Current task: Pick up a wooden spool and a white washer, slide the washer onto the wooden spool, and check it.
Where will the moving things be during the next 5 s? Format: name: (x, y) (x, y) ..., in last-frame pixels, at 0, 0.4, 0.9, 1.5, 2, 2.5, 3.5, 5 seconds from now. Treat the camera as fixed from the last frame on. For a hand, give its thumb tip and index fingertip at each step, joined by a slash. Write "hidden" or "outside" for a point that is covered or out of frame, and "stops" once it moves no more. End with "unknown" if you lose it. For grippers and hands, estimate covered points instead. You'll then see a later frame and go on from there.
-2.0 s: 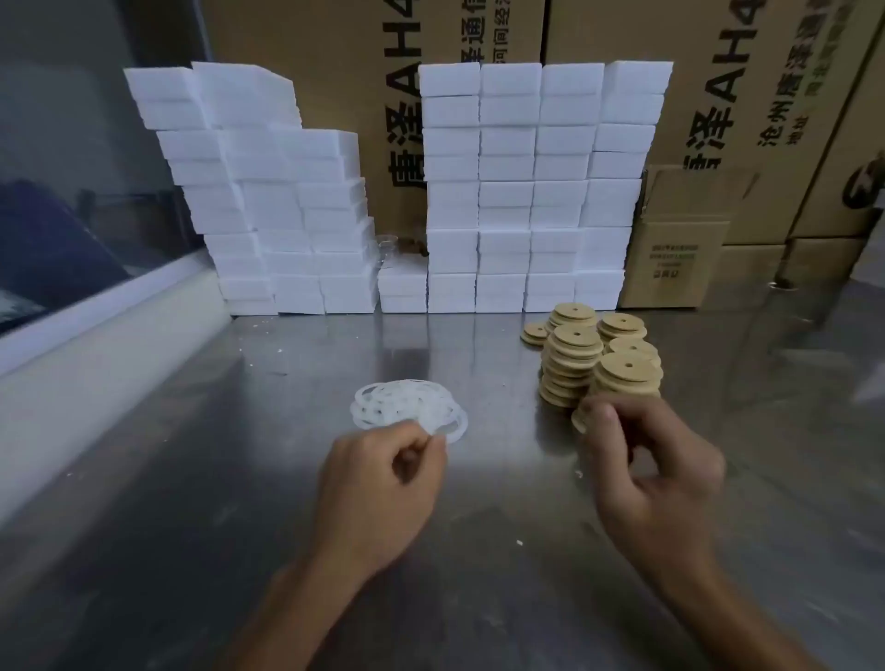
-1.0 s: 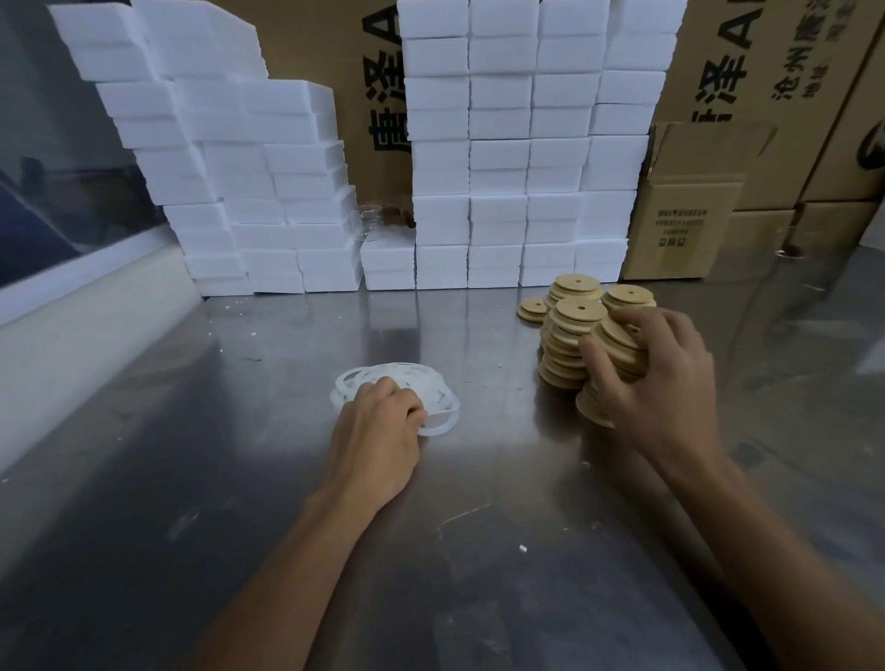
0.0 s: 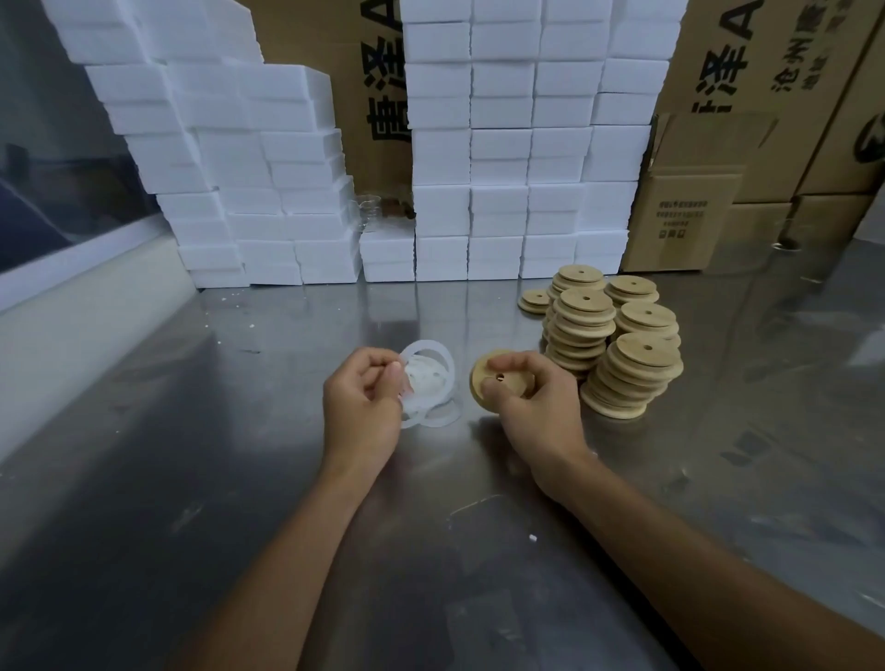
round wooden spool: (501, 379) (486, 382) (468, 385) (461, 388) (462, 389) (459, 388) (452, 386) (456, 394)
translucent white ring washer: (426, 372) (461, 380) (465, 378) (459, 387) (462, 392) (458, 391) (450, 391) (462, 395)
left hand: (389, 367)/(403, 371) (429, 375)/(439, 383) (441, 372)/(440, 375) (429, 379)/(433, 382) (424, 390)/(430, 393) (432, 394)/(428, 386) (431, 383)/(417, 382) (463, 371)/(459, 396)
right hand: (487, 379)/(487, 365) (482, 359)/(475, 364) (487, 350)/(483, 360) (482, 365)/(484, 367) (487, 374)/(484, 381) (485, 376)/(482, 379) (476, 366)/(479, 377) (480, 361)/(472, 387)

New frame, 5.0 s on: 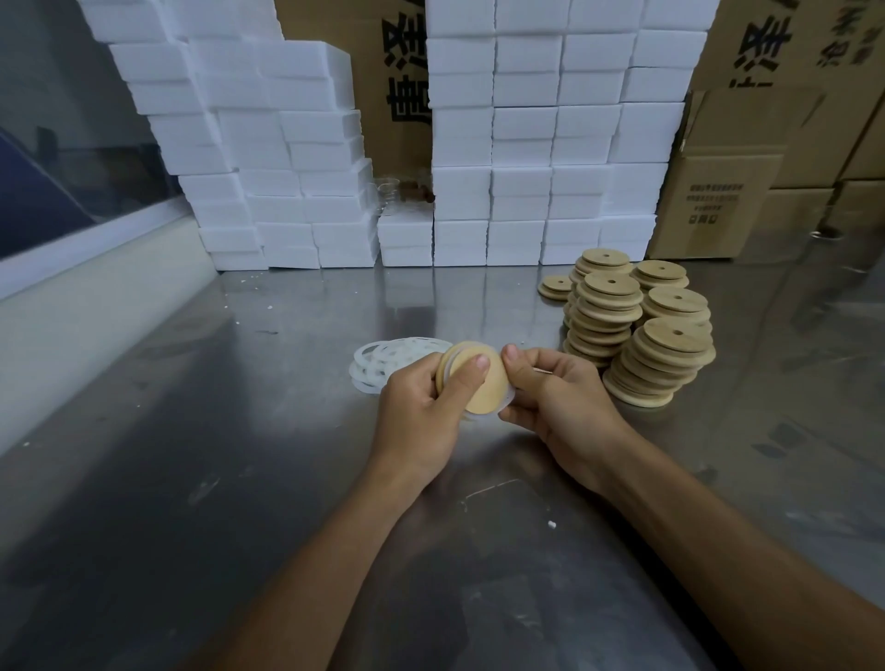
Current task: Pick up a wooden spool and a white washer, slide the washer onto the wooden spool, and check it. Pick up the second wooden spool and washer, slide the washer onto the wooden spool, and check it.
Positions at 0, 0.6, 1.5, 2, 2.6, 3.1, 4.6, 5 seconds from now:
round wooden spool: (473, 378) (489, 396) (475, 377) (487, 368) (457, 350) (332, 325) (342, 318) (342, 318)
translucent white ring washer: (478, 380) (493, 397) (479, 379) (487, 368) (457, 352) (332, 325) (342, 318) (342, 318)
round wooden spool: (678, 338) (678, 338) (678, 338) (678, 338) (678, 338) (678, 338) (666, 329) (602, 309)
left hand: (481, 355)/(475, 382) (512, 389)/(501, 408) (488, 363)/(495, 382) (482, 360)/(452, 370) (415, 366)/(425, 380) (317, 347)/(322, 337) (449, 392)/(434, 383) (420, 376)/(422, 387)
right hand: (498, 346)/(489, 373) (506, 361)/(504, 372) (501, 352)/(497, 378) (521, 347)/(524, 364) (493, 375)/(493, 376) (495, 380)/(492, 385) (638, 344)/(639, 322) (590, 309)/(598, 280)

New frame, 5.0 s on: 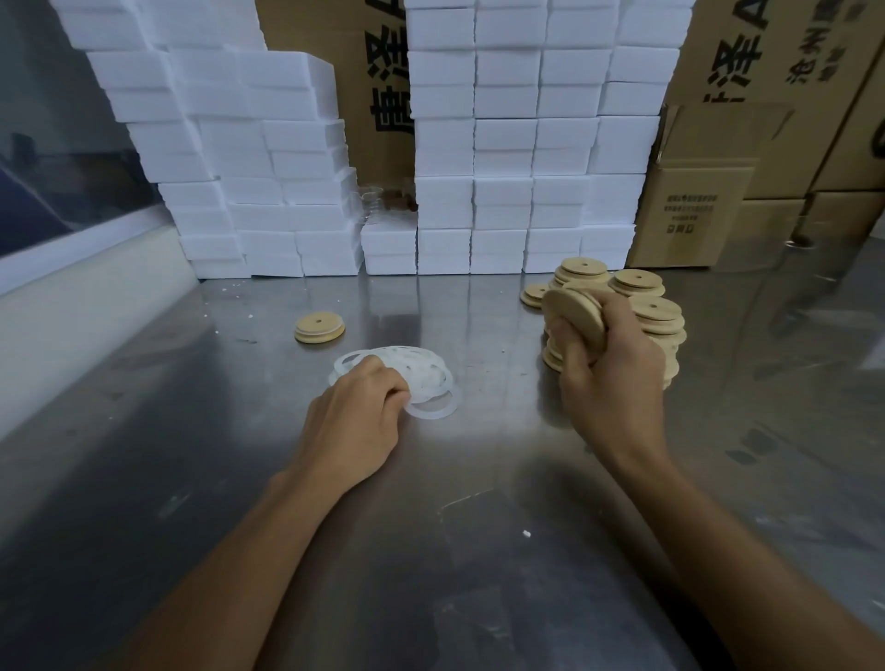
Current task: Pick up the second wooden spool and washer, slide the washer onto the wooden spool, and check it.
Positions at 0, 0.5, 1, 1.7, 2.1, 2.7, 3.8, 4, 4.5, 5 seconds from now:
round wooden spool: (574, 318) (507, 383) (466, 418) (459, 401) (456, 399) (453, 399) (455, 398) (459, 395) (442, 398) (441, 387)
translucent white ring washer: (412, 390) (442, 377) (466, 399) (459, 395) (457, 398) (455, 400) (456, 404) (460, 399) (450, 407) (448, 390)
left hand: (398, 385)/(401, 396) (406, 343)/(418, 356) (434, 364)/(439, 376) (433, 376)/(438, 384) (424, 382)/(424, 390) (420, 377)/(419, 389) (422, 386)/(421, 394) (439, 392)/(428, 376) (461, 381)/(440, 408) (460, 363)/(438, 408)
right hand: (564, 318)/(572, 290) (501, 365)/(489, 361) (461, 366)/(449, 398) (472, 372)/(468, 377) (475, 375)/(475, 379) (474, 379)/(475, 381) (474, 385)/(479, 388) (483, 379)/(483, 383) (467, 371)/(470, 390) (473, 359)/(461, 378)

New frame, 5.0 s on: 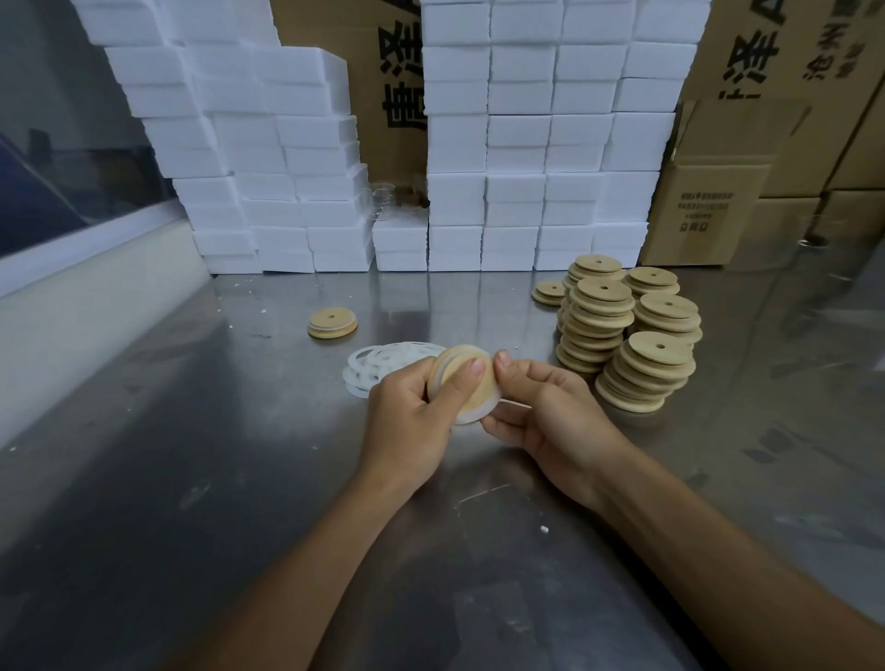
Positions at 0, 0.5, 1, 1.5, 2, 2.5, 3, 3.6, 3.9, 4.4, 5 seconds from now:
round wooden spool: (462, 382) (463, 373) (469, 396) (461, 387) (460, 378) (452, 366) (447, 378) (451, 378) (466, 363) (461, 354) (474, 346)
translucent white ring washer: (465, 386) (463, 373) (475, 398) (467, 388) (461, 379) (452, 368) (447, 378) (451, 380) (466, 364) (461, 354) (474, 346)
left hand: (478, 358)/(455, 404) (474, 357)/(473, 385) (484, 374)/(478, 405) (478, 361)/(480, 391) (471, 349)/(482, 376) (464, 353)/(470, 370) (450, 368)/(461, 362) (458, 376)/(458, 365) (457, 366)/(457, 369) (440, 374)/(448, 374) (458, 375)/(463, 388)
right hand: (491, 355)/(478, 374) (493, 359)/(494, 375) (496, 371)/(487, 381) (489, 356)/(485, 372) (496, 355)/(488, 371) (487, 347)/(485, 360) (477, 348)/(478, 365) (484, 357)/(480, 370) (495, 359)/(495, 374) (481, 365)/(490, 361) (483, 364)/(509, 348)

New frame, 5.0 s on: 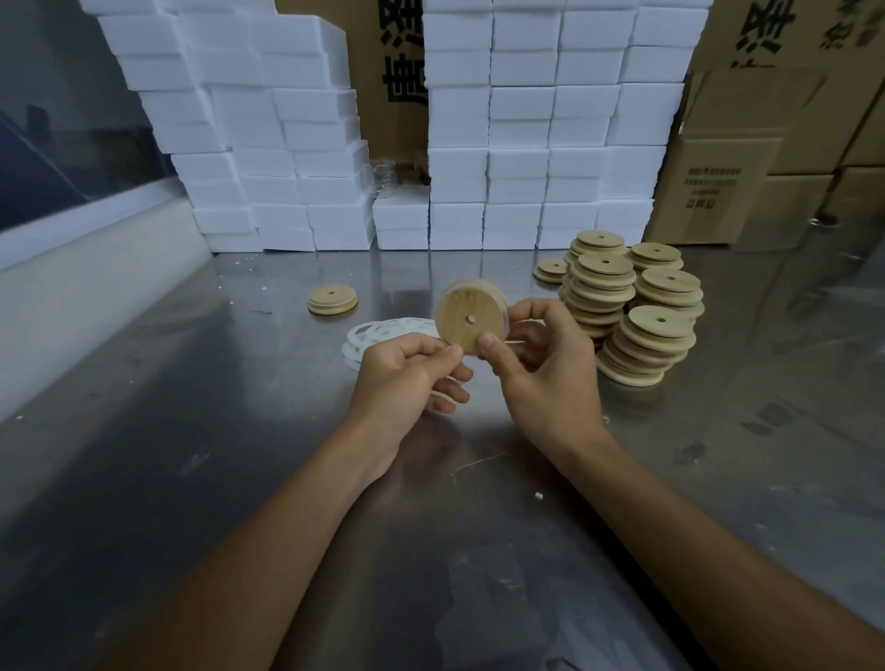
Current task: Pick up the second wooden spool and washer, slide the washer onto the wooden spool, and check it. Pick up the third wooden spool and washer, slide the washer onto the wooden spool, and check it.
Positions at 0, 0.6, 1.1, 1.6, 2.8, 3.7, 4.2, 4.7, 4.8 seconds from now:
round wooden spool: (472, 317) (468, 338) (470, 345) (340, 290) stops
translucent white ring washer: (472, 317) (468, 340) (470, 345) (340, 290) stops
round wooden spool: (660, 324) (660, 324) (660, 324) (660, 324) (660, 324) (660, 324) (646, 320) (547, 297) (531, 302)
left hand: (456, 348)/(460, 360) (438, 341)/(430, 345) (428, 341)/(431, 347) (327, 307)/(330, 314) (325, 319)/(334, 314) (444, 374)/(426, 367) (439, 373)/(423, 353) (447, 377)/(445, 372) (446, 374)/(443, 373)
right hand: (480, 335)/(506, 319) (483, 347)/(497, 341) (489, 345)/(500, 341) (508, 337)/(509, 340) (501, 339)/(503, 342) (592, 333)/(610, 315) (619, 322)/(622, 306) (542, 304)/(549, 282) (526, 311)/(531, 287)

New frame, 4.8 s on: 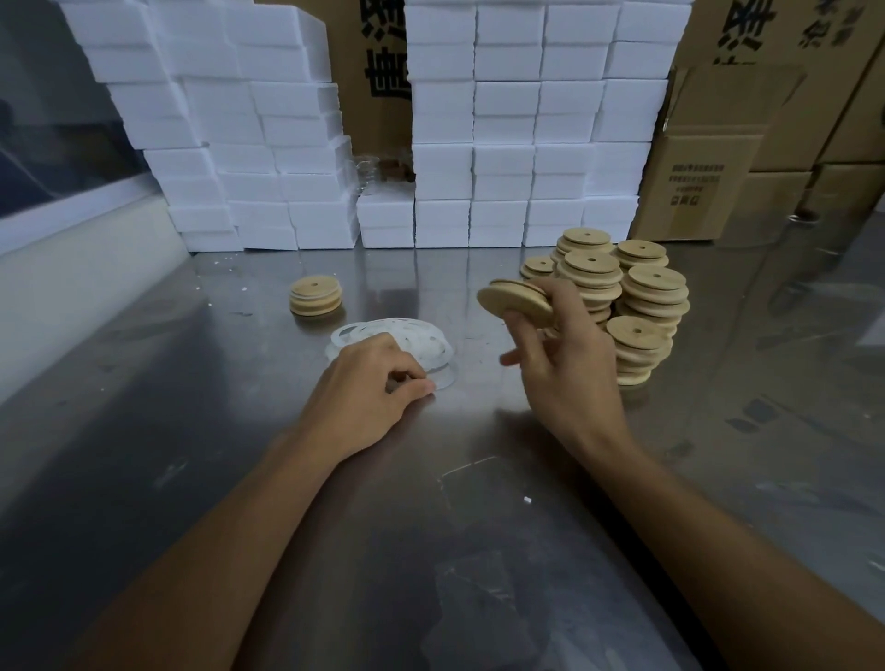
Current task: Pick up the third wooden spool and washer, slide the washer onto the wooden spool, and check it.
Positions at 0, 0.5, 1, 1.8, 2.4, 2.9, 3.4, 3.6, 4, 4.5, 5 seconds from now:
round wooden spool: (517, 303) (513, 322) (467, 353) (453, 357) stops
translucent white ring washer: (430, 375) (429, 353) (463, 354) (452, 359) (454, 360) (455, 366) stops
left hand: (432, 375)/(429, 374) (414, 344)/(411, 361) (429, 324)/(438, 342) (431, 333)/(427, 339) (426, 331)/(430, 336) (431, 337)/(434, 340) (427, 340)/(431, 347) (426, 342)/(430, 348) (423, 342)/(425, 348) (422, 345)/(418, 357) (413, 356)/(416, 362)
right hand: (512, 311)/(518, 286) (517, 352)/(512, 310) (476, 328)/(469, 350) (476, 336)/(480, 341) (474, 336)/(475, 344) (478, 342)/(479, 349) (478, 354)/(477, 357) (477, 354)/(475, 356) (474, 352)/(473, 354) stops

